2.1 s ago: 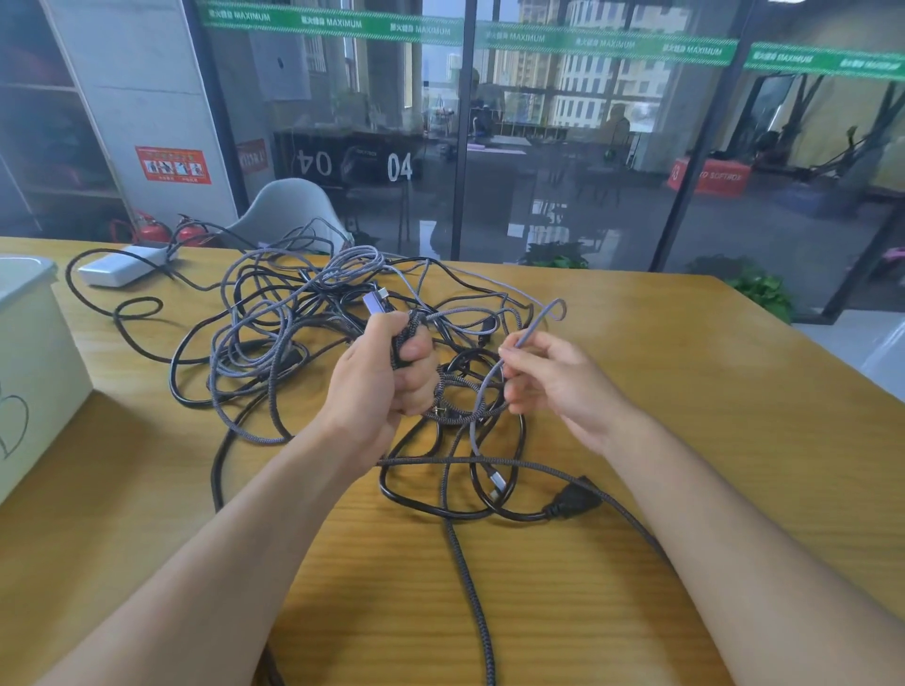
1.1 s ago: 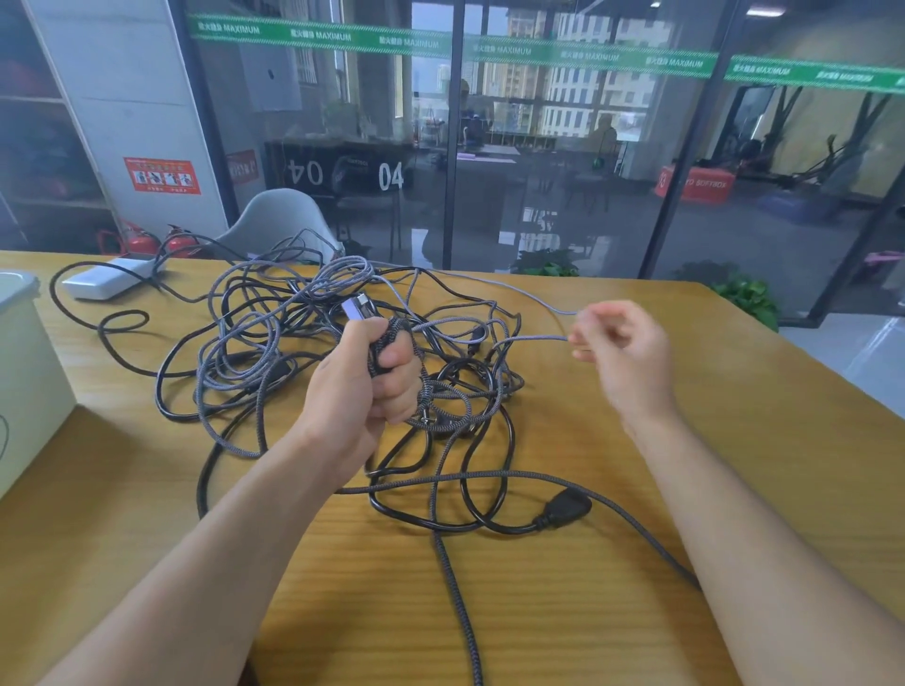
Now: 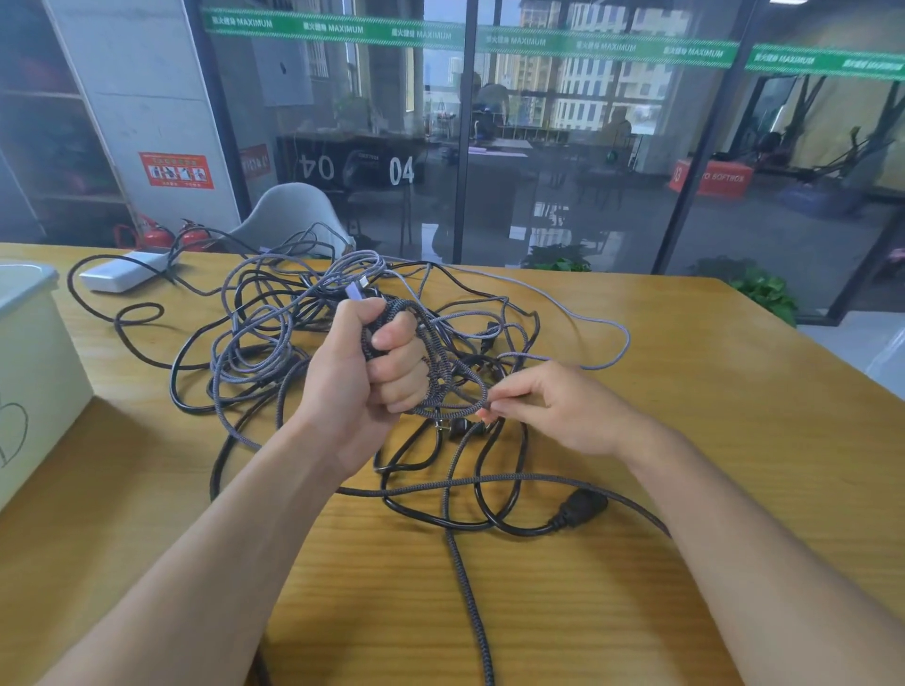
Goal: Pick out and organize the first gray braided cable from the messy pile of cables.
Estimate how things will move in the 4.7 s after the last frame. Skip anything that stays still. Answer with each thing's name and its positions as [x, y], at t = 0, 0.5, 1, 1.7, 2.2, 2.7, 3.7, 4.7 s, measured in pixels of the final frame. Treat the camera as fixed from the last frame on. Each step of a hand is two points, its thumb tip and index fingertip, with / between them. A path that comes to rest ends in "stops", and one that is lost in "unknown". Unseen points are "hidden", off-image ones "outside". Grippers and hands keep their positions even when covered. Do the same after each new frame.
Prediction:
dark gray braided cable: [424, 361] [425, 362] [427, 380] [393, 361] [392, 360] [328, 343] [480, 394] [424, 363]
left hand: [385, 310]/[373, 350] [391, 318]/[380, 352] [415, 331]/[407, 366] [351, 296]/[352, 334] [348, 294]/[346, 333] [269, 265]/[260, 302] [493, 382]/[477, 428] [418, 339]/[419, 376]
right hand: [495, 402]/[478, 411] [485, 347]/[477, 332] [491, 382]/[481, 369] [519, 344]/[484, 352] [519, 405]/[499, 356] [445, 432]/[494, 424] [494, 348]/[560, 377] [487, 351]/[490, 382]

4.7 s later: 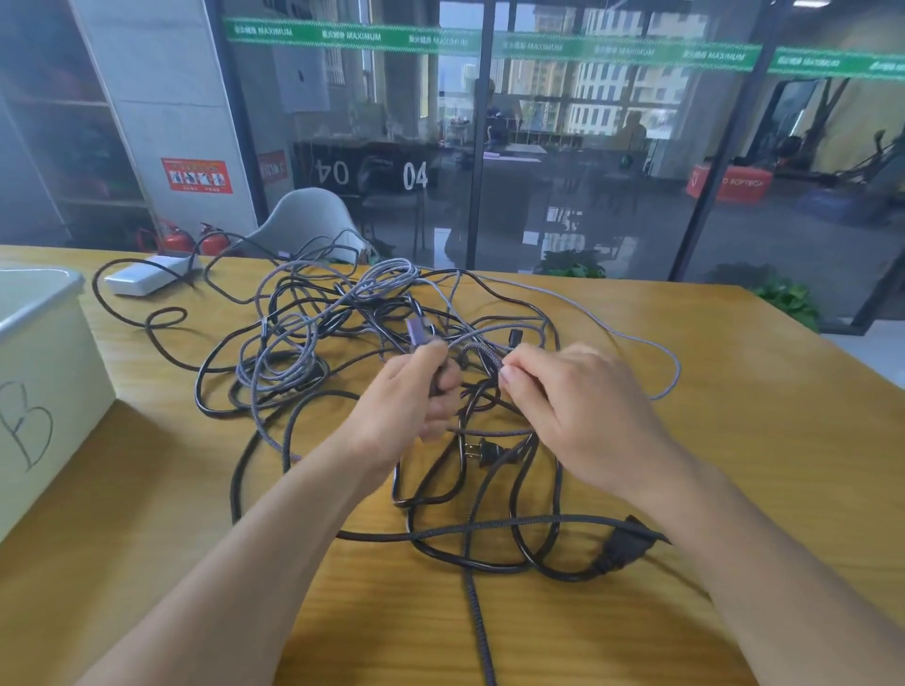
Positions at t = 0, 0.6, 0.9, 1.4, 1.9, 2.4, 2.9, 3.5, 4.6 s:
dark gray braided cable: [447, 373] [472, 400] [467, 391] [446, 377] [402, 378] [418, 353] [456, 372] [431, 360] [406, 351]
left hand: [441, 348]/[442, 387] [480, 380]/[474, 418] [477, 346]/[465, 409] [440, 334]/[433, 378] [394, 297]/[402, 348] [412, 294]/[399, 350] [452, 314]/[421, 371] [402, 292]/[376, 350] [414, 308]/[398, 361]
right hand: [512, 362]/[514, 394] [502, 358]/[517, 395] [490, 390]/[498, 409] [483, 387]/[490, 405] [432, 416]/[424, 453] [425, 424]/[479, 453] [453, 440]/[490, 437] [515, 400]/[521, 421] [560, 386]/[545, 354]

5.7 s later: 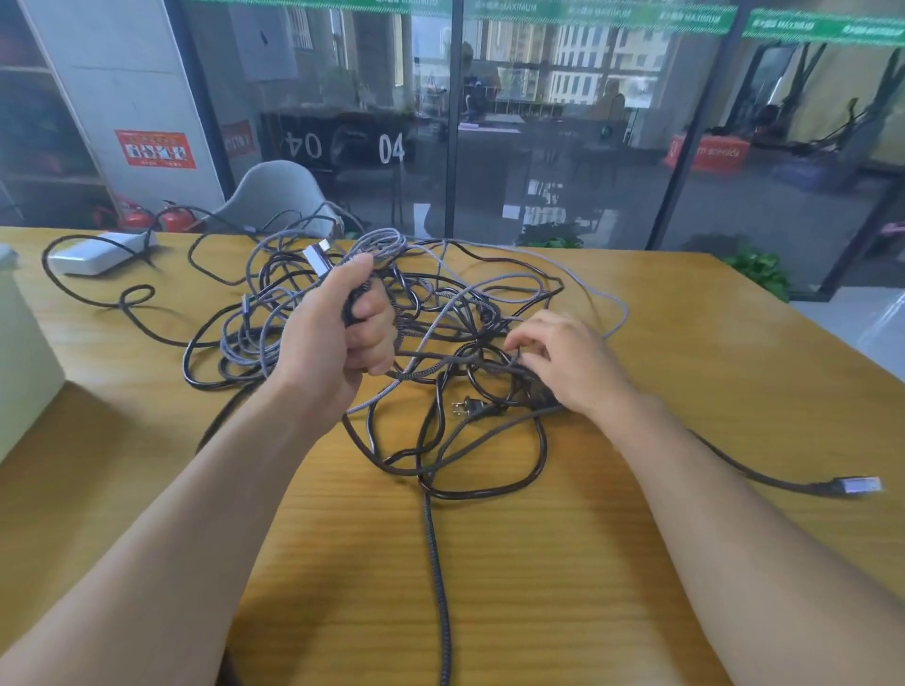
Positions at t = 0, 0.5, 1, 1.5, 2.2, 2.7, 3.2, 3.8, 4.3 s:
dark gray braided cable: [362, 304] [355, 300] [341, 296] [448, 327] [464, 312] [288, 132] outside outside [376, 174]
black power cord: [474, 424] [468, 465] [554, 456] stops
left hand: [364, 261]/[354, 317] [359, 260]/[349, 315] [355, 252]/[340, 307] [500, 326]/[438, 353] [492, 351]/[472, 354] [352, 180]/[323, 192] [291, 10]/[253, 11] outside [431, 148]/[447, 208]
right hand: [520, 349]/[505, 346] [555, 310]/[525, 293] [508, 352]/[511, 305] [512, 351]/[498, 319] [503, 316]/[504, 282] [532, 329]/[550, 293] [468, 260]/[478, 264] outside [669, 114]/[724, 5]

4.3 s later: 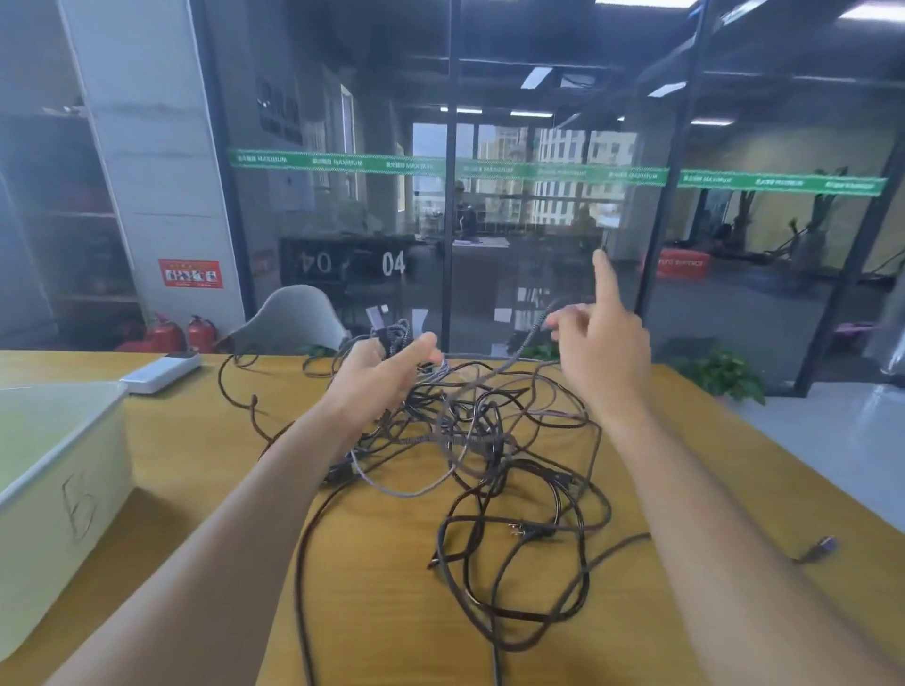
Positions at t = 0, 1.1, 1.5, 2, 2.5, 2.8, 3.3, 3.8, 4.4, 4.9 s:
dark gray braided cable: [396, 344] [336, 296] [334, 301] [409, 352] [425, 374] [415, 343] [406, 372] [434, 380] [426, 374] [424, 379]
left hand: [431, 332]/[442, 363] [348, 282]/[372, 314] [354, 286]/[376, 319] [416, 303]/[414, 341] [443, 383]/[454, 420] [431, 363]/[443, 391] [408, 371]/[451, 361] [431, 325]/[479, 404] [402, 320]/[470, 392] [429, 320]/[468, 348]
right hand: [576, 308]/[600, 251] [495, 359]/[489, 354] [440, 374]/[463, 426] [478, 393]/[505, 406] [471, 289]/[497, 316] [456, 337]/[450, 367] [434, 406]/[444, 423] [472, 368]/[474, 392] [455, 389]/[452, 419] [411, 475]/[435, 514]

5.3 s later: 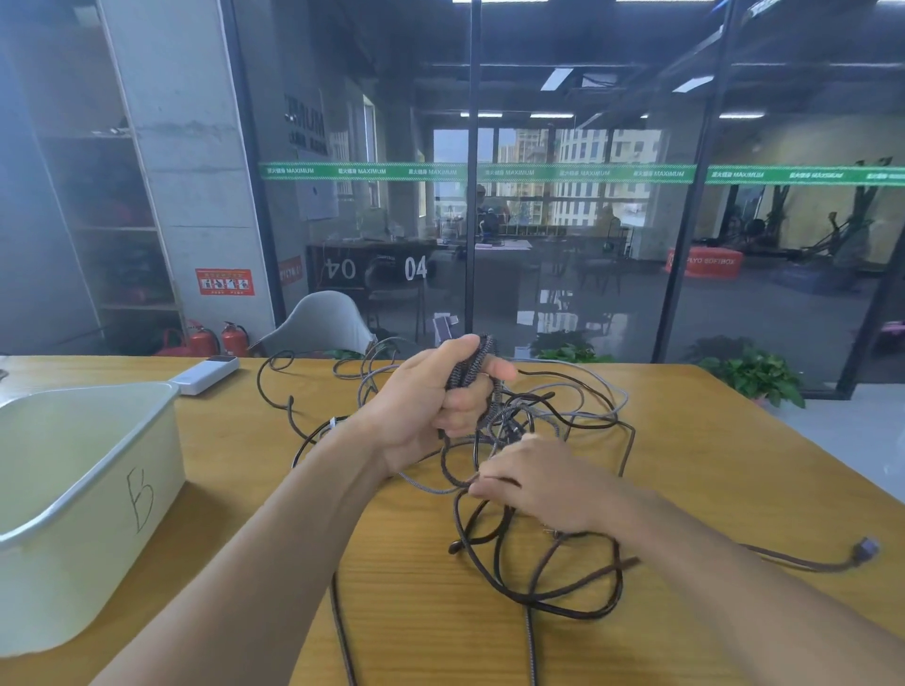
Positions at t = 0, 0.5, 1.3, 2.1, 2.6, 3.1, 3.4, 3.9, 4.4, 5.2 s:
dark gray braided cable: [475, 375] [457, 374] [443, 422] [430, 424] [421, 419] [432, 423] [401, 413] [373, 411] [421, 442] [457, 450]
left hand: [473, 341]/[514, 380] [451, 344]/[471, 390] [438, 384]/[467, 439] [415, 387]/[459, 419] [401, 378]/[455, 401] [418, 387]/[446, 423] [380, 371]/[411, 405] [357, 370]/[384, 399] [422, 402]/[431, 440] [476, 437]/[483, 486]
right hand: [465, 482]/[509, 501] [520, 442]/[576, 426] [455, 381]/[456, 415] [455, 468]/[449, 494] [422, 481]/[433, 512] [439, 483]/[452, 499] [448, 504]/[454, 500] [484, 485]/[513, 514] [494, 435]/[519, 456] [487, 426]/[502, 462]

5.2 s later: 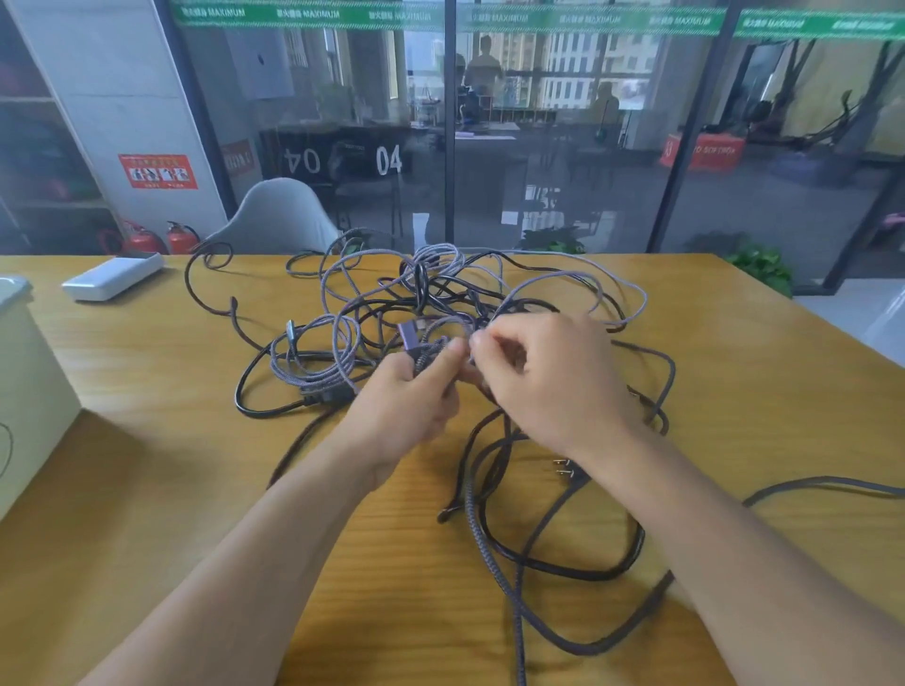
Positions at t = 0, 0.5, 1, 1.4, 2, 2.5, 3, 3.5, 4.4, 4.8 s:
dark gray braided cable: [438, 361] [403, 361] [393, 354] [386, 347] [335, 320] [333, 323] [418, 360] [452, 373] [453, 372] [428, 366]
left hand: [464, 341]/[475, 409] [420, 324]/[447, 361] [385, 299]/[429, 335] [371, 288]/[419, 320] [301, 255]/[354, 282] [305, 257]/[355, 285] [415, 312]/[449, 361] [484, 372]/[490, 422] [481, 373]/[461, 417] [455, 353]/[436, 392]
right hand: [481, 326]/[502, 375] [463, 366]/[467, 339] [475, 412]/[488, 406] [482, 425]/[484, 431] [501, 375]/[519, 425] [446, 462]/[458, 471] [476, 359]/[497, 366] [498, 319]/[523, 341] [463, 315]/[485, 370] [469, 344]/[433, 332]

